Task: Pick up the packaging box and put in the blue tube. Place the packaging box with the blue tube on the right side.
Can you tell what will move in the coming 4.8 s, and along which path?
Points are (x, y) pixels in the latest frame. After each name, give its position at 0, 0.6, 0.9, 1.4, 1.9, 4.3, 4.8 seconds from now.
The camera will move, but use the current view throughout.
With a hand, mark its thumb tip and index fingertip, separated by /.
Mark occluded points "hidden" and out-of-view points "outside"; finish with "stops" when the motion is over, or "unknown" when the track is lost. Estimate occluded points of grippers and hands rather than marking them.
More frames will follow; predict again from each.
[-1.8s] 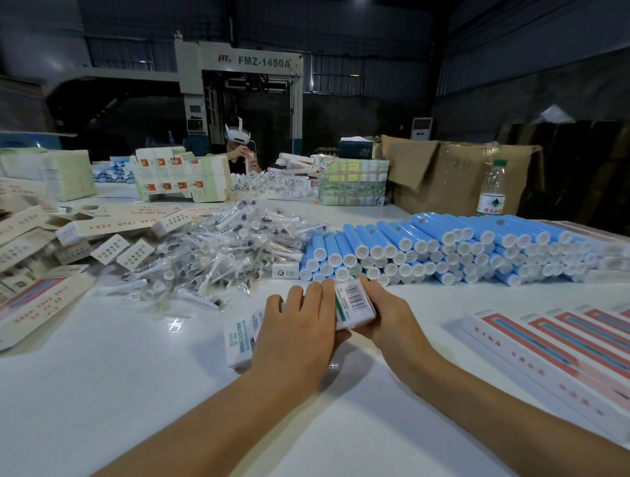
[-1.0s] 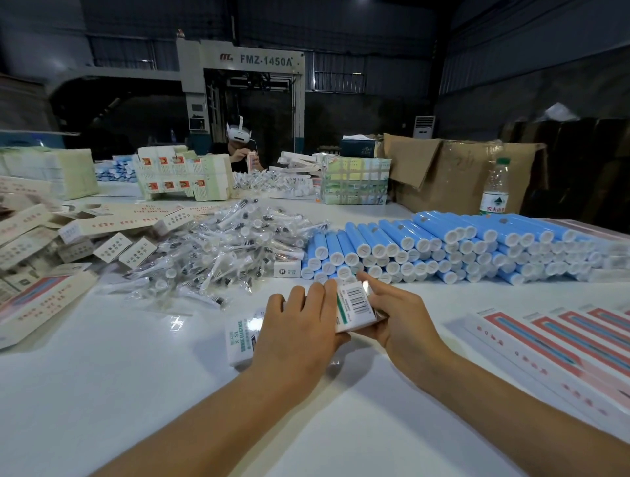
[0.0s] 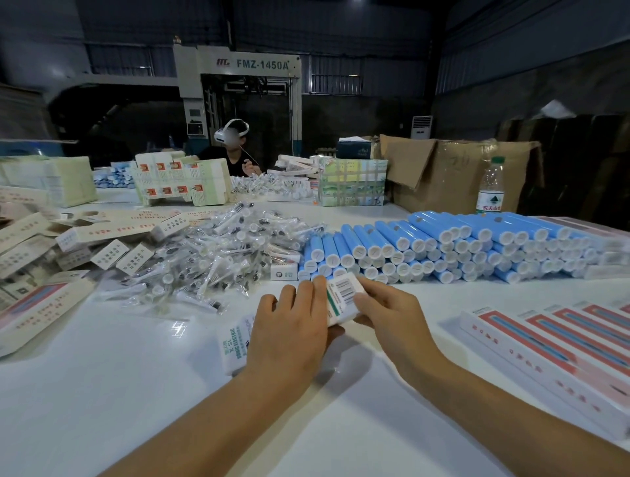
white and pink packaging box: (292, 323) (289, 324) (291, 325) (295, 331) (284, 325) (528, 360) (528, 360)
left hand: (327, 332)/(303, 282) (324, 334)/(299, 285) (321, 341)/(302, 287) (331, 349)/(310, 294) (322, 343)/(297, 289) (340, 335)/(347, 345) unknown
right hand: (351, 297)/(336, 289) (359, 302)/(352, 303) (362, 302)/(356, 308) (353, 297)/(352, 302) (351, 299)/(360, 313) (345, 309)/(346, 322) unknown

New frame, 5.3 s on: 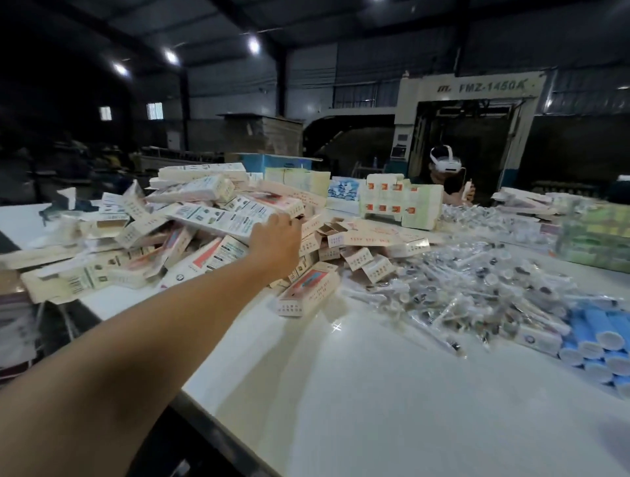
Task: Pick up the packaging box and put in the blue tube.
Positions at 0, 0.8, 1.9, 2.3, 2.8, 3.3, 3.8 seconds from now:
white and pink packaging box: hidden hidden outside (616, 453) (617, 459) (612, 453) (593, 426)

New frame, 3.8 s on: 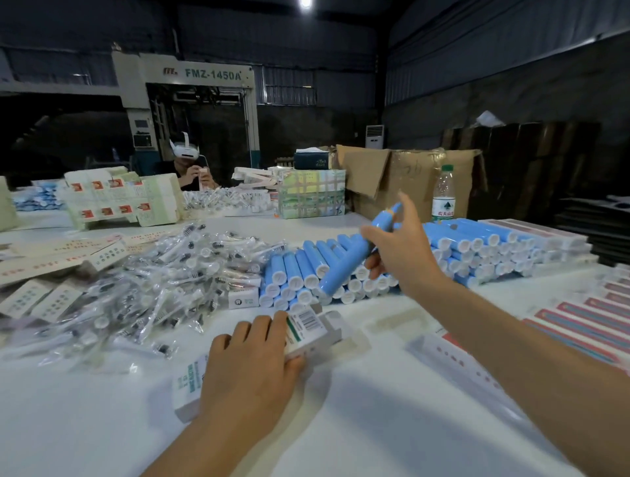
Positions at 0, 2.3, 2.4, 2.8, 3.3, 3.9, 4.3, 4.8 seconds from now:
white and pink packaging box: (254, 361) hidden hidden (242, 357) (262, 368) (240, 360) (244, 366) (258, 370)
plastic-wrapped white brush head: hidden hidden hidden (335, 305) (326, 320) hidden hidden hidden

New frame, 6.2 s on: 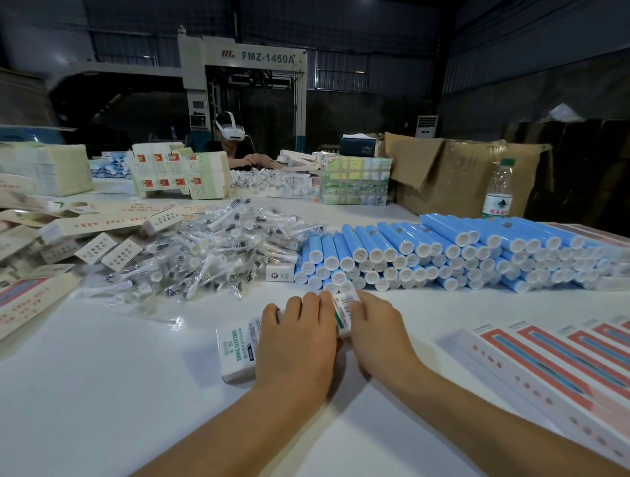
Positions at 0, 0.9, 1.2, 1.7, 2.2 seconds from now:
left hand: (329, 360)/(313, 311) (330, 358)/(312, 308) (329, 363)/(315, 310) (335, 317)/(316, 267) (343, 336)/(326, 287)
right hand: (358, 302)/(345, 308) (355, 315)/(340, 300) (357, 311)/(336, 303) (350, 300)/(352, 311) (350, 302)/(354, 309)

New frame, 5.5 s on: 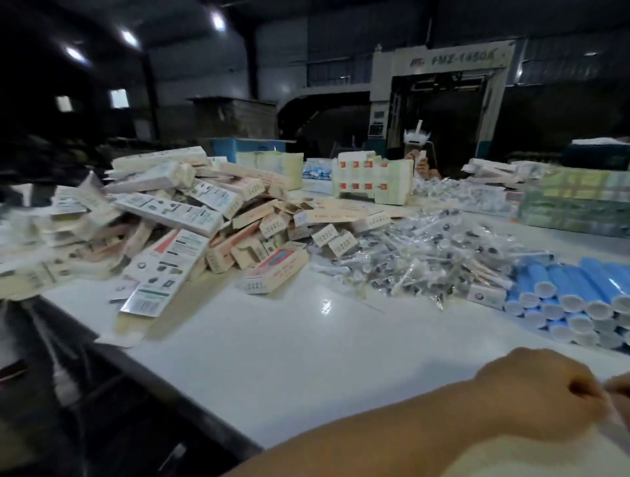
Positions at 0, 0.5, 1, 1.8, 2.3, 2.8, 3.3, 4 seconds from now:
white and pink packaging box: (276, 269) hidden hidden (543, 387) (556, 377) (536, 375) (527, 374) (535, 372)
blue tube: hidden hidden hidden hidden hidden hidden (585, 288) (560, 285)

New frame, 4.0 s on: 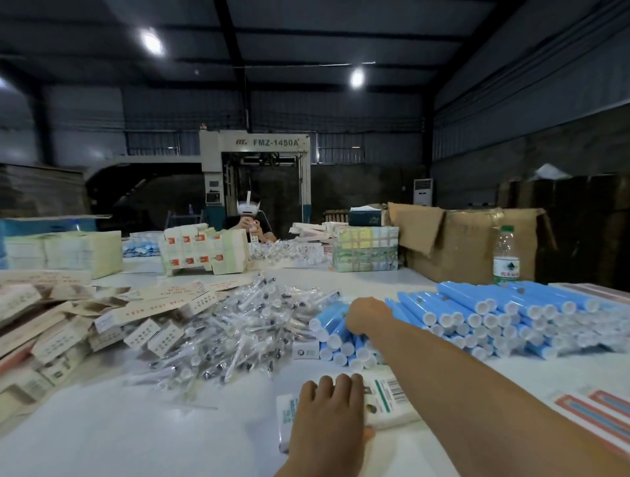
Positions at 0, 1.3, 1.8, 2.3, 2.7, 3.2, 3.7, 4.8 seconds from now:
white and pink packaging box: (346, 411) (343, 396) (340, 415) (339, 413) (342, 412) (344, 395) (364, 405) (348, 406)
blue tube: (354, 325) (410, 362) hidden hidden hidden hidden hidden hidden
plastic-wrapped white brush head: hidden hidden hidden (278, 315) (278, 315) (426, 346) (415, 371) hidden
left hand: outside/(350, 424) (368, 393)/(344, 346) (365, 415)/(345, 374) (355, 410)/(345, 378) (352, 414)/(339, 370) (364, 391)/(343, 346) (388, 406)/(363, 353) (375, 407)/(350, 357)
right hand: (358, 320)/(359, 326) (426, 352)/(426, 344) (408, 339)/(398, 352) (291, 328)/(290, 331) (291, 326)/(293, 330) (444, 329)/(447, 325) (410, 355)/(412, 366) (402, 386)/(403, 347)

